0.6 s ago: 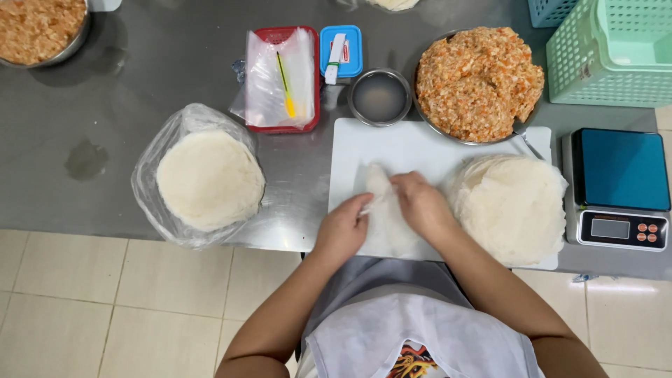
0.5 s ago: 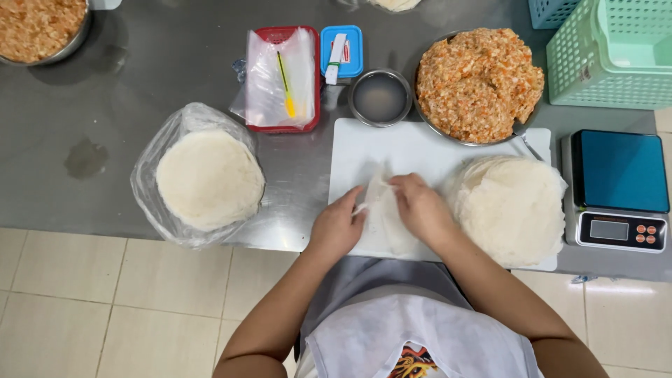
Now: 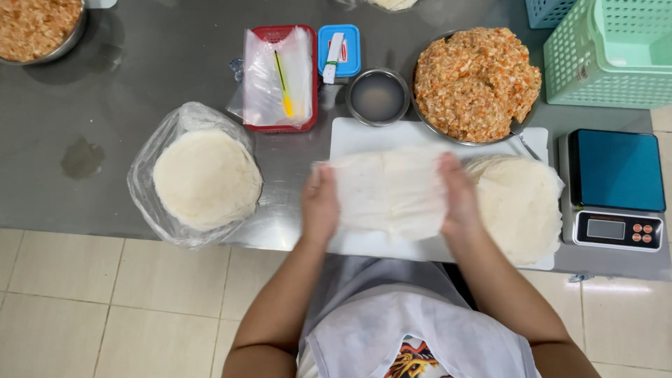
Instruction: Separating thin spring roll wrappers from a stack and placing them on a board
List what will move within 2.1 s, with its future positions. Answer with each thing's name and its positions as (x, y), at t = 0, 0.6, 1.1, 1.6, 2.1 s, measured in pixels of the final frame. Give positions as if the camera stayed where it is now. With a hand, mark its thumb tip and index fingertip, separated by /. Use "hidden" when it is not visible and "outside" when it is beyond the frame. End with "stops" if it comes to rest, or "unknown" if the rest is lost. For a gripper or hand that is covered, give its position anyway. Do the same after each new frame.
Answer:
thin white spring roll wrapper: (386, 194) (374, 208) (525, 200) (505, 208) (510, 210)
left hand: (323, 163)/(330, 165) (361, 181)/(375, 189) (310, 190)/(328, 174) (231, 190)/(193, 177) (233, 196)/(227, 185)
right hand: (444, 153)/(431, 155) (367, 216)/(369, 192) (584, 171)/(585, 169) (454, 206)/(471, 180) (420, 217)/(418, 204)

